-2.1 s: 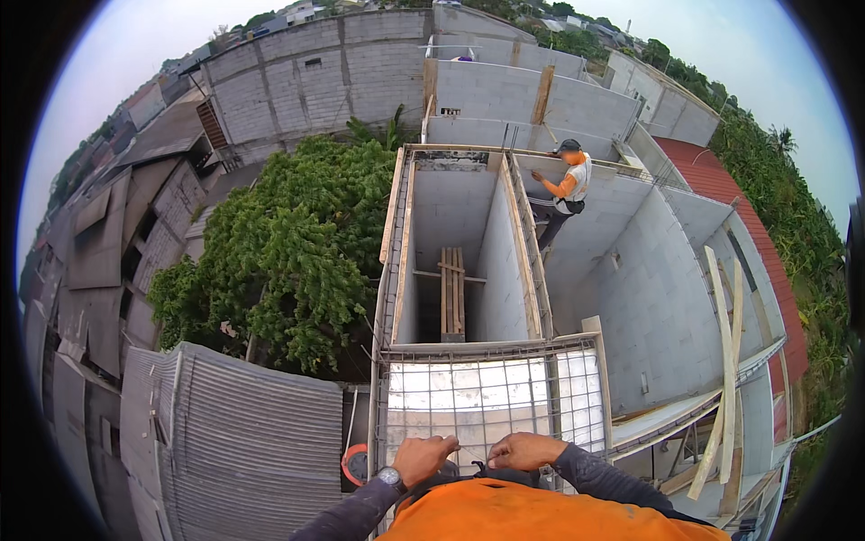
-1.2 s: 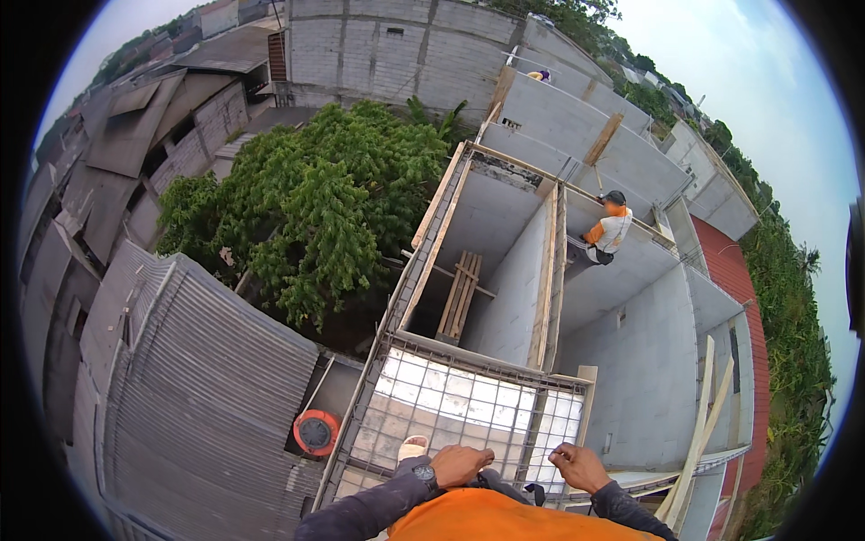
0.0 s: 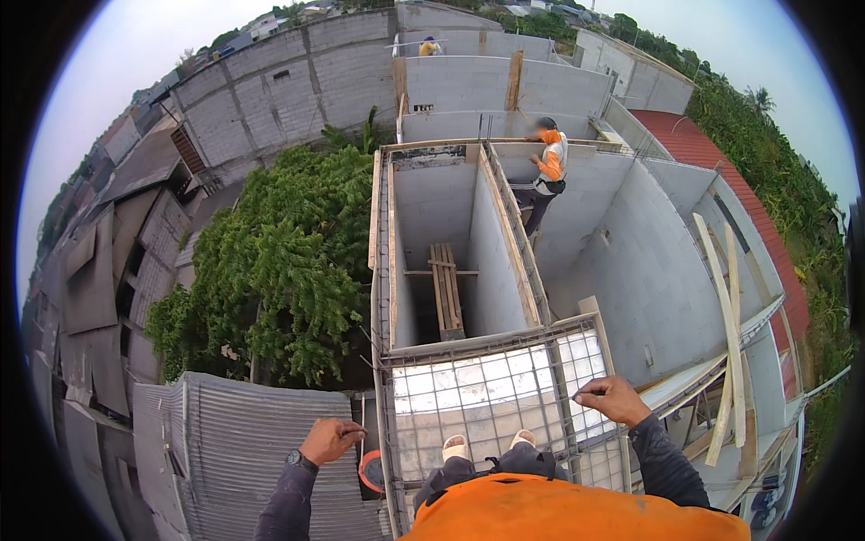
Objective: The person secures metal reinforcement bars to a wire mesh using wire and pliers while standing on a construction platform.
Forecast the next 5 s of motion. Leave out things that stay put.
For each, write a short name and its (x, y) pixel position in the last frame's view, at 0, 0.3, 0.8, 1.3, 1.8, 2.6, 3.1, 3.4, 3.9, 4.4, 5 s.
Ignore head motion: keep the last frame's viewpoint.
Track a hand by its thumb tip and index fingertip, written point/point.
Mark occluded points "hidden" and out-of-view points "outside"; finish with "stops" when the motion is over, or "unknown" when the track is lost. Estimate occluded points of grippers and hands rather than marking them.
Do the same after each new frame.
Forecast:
thin metal tie wire: (574, 396) (543, 410) (502, 425) (494, 418) (485, 426) (503, 410) (503, 405) (495, 436) (504, 424) (508, 421) (542, 395)
left hand: (362, 436)/(363, 433) (401, 462)/(393, 450) (470, 436)/(466, 426) (430, 433)/(439, 429) (430, 435)/(436, 429) (428, 422)/(431, 414) (417, 421)/(418, 414) (411, 412)/(411, 407) (416, 423)/(417, 417) (417, 427)/(416, 423) (426, 426)/(424, 422)
right hand: (578, 399)/(580, 398) (547, 410)/(547, 410) (509, 426)/(511, 426) (504, 423)/(506, 424) (496, 430)/(496, 435) (510, 409)/(513, 409) (509, 408)/(510, 406) (500, 439)/(499, 448) (514, 425)/(509, 433) (519, 423)/(512, 431) (543, 405)/(544, 405)

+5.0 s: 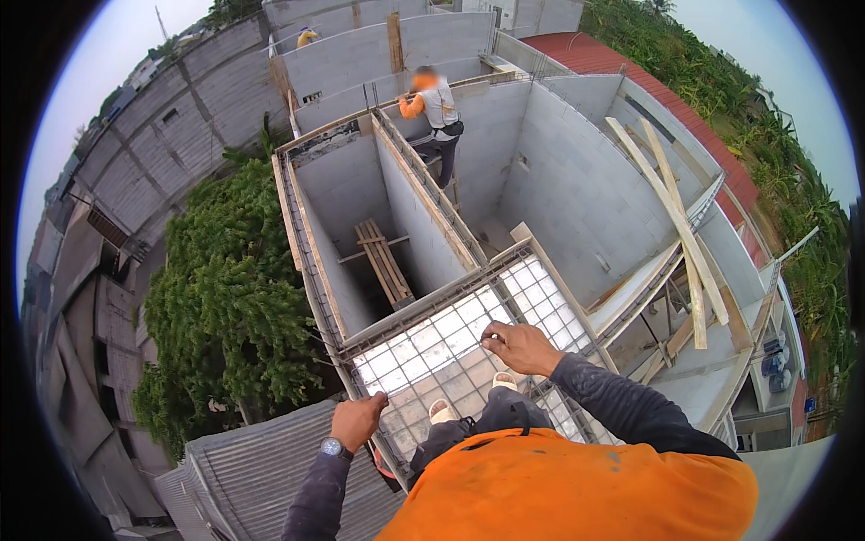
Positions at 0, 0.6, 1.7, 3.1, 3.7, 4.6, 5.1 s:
thin metal tie wire: (482, 339) (495, 384) (488, 401) (531, 406) (532, 321) (500, 327) (465, 305)
left hand: (382, 406)/(379, 403) (371, 386)/(369, 382) (350, 362)/(344, 360) (320, 359)/(323, 351) (343, 395)/(347, 387) (313, 433)/(310, 430) (318, 451)/(314, 454)
right hand: (484, 350)/(487, 349) (500, 393)/(501, 391) (493, 412)/(495, 422) (538, 394)/(540, 408) (538, 303)/(540, 307) (496, 311)/(501, 317) (470, 291)/(475, 299)

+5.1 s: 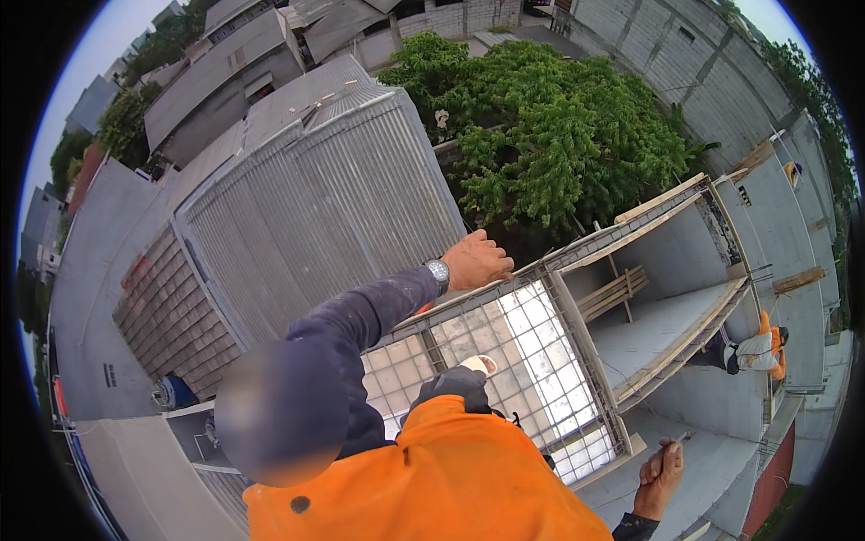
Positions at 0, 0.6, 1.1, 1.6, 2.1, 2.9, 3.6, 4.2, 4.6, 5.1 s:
thin metal tie wire: (668, 445) (670, 437) (677, 454) (679, 460) (624, 488) (674, 450) (673, 450) (698, 448) (625, 508) (603, 500)
left hand: (507, 277)/(501, 270) (491, 256)/(502, 252) (520, 246)/(523, 241) (502, 269)/(509, 267) (494, 257)/(496, 248) (507, 274)/(512, 265) (487, 300)/(498, 292) (487, 290)/(501, 281) (481, 241)/(487, 236) (473, 245)/(485, 244)
right hand: (668, 443)/(655, 444) (667, 428)/(661, 434) (675, 452)/(664, 458) (675, 460)/(665, 461) (633, 477)/(619, 479) (668, 448)/(667, 446) (672, 448)/(669, 450) (697, 446)/(691, 454) (641, 500)/(624, 511) (607, 493)/(598, 504)

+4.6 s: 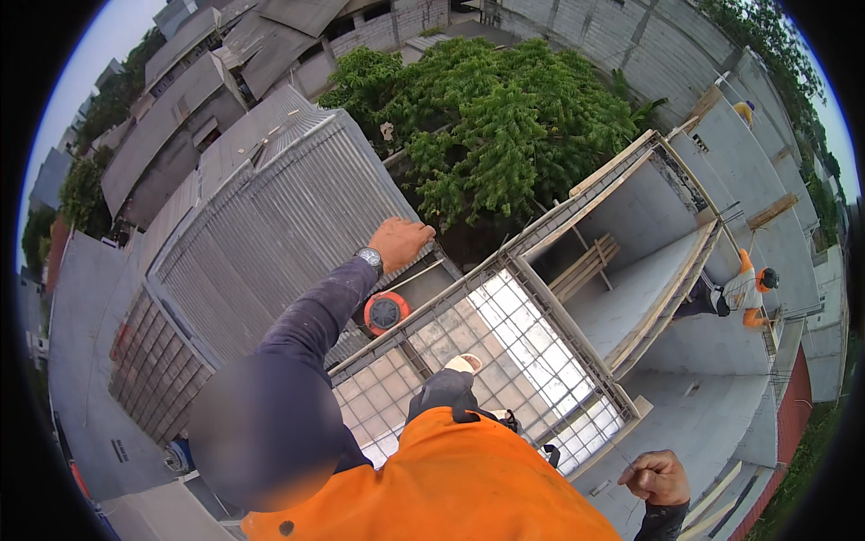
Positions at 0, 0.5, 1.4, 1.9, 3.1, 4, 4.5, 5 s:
thin metal tie wire: (624, 477) (603, 473) (578, 404) (612, 461) (624, 427) (609, 432) (617, 442) (622, 444)
left hand: (423, 242)/(428, 237) (416, 249)/(427, 244) (563, 410)/(581, 392) (536, 393)/(539, 383) (621, 425)/(610, 420) (597, 430)/(597, 425) (590, 446)/(584, 442) (591, 450)/(585, 445)
right hand: (641, 467)/(627, 480) (609, 465)/(603, 477) (579, 415)/(575, 417) (618, 461)/(606, 465) (627, 444)/(628, 437) (607, 443)/(604, 442) (637, 451)/(628, 446) (640, 464)/(624, 462)

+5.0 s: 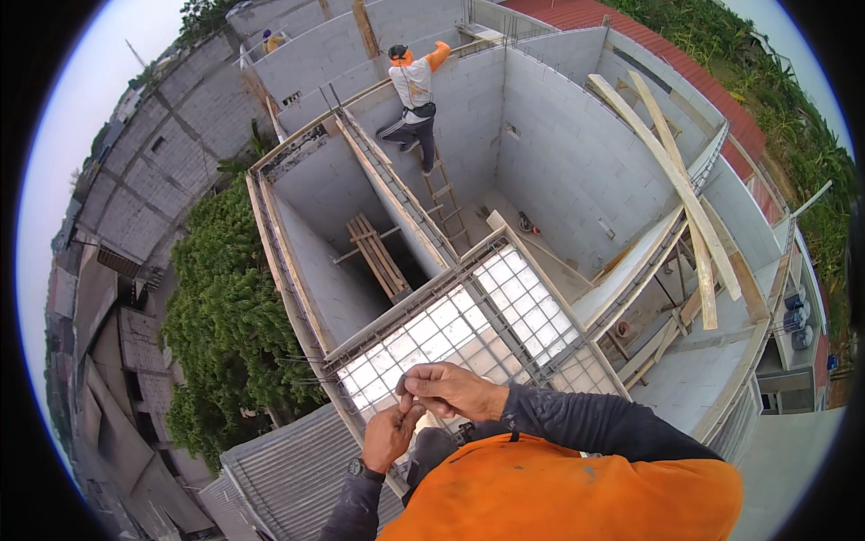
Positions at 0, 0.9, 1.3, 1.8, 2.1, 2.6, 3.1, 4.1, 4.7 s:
thin metal tie wire: (404, 387) (438, 395) (423, 386) (421, 388) (442, 404) (468, 412) (461, 385) (435, 424) (437, 420)
left hand: (416, 411)/(416, 410) (393, 408)/(391, 402) (415, 417)/(414, 409) (421, 423)/(419, 414) (376, 409)/(375, 404) (381, 408)/(377, 405) (383, 410)/(370, 399) (416, 449)/(429, 448) (428, 424)/(426, 424)
right hand: (410, 389)/(408, 404) (445, 400)/(447, 395) (427, 387)/(426, 373) (424, 392)/(427, 381) (440, 407)/(451, 410) (464, 403)/(478, 411) (454, 372)/(462, 386) (437, 422)/(438, 423) (449, 418)/(447, 419)

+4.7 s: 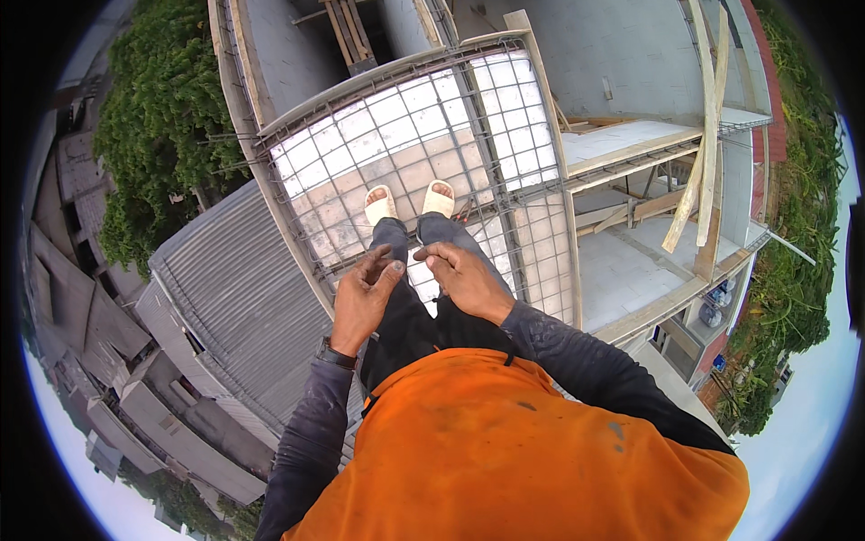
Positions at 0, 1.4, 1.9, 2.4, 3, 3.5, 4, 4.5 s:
thin metal tie wire: (409, 258) (479, 129) (476, 119) (480, 101) (469, 92) stops
left hand: (399, 266)/(392, 258) (415, 123)/(413, 111) (423, 116)/(417, 108) (424, 101)/(418, 89) (422, 94)/(416, 79) stops
right hand: (429, 261)/(422, 258) (480, 128)/(482, 128) (476, 120)/(476, 120) (480, 102)/(481, 101) (469, 92)/(470, 91) stops

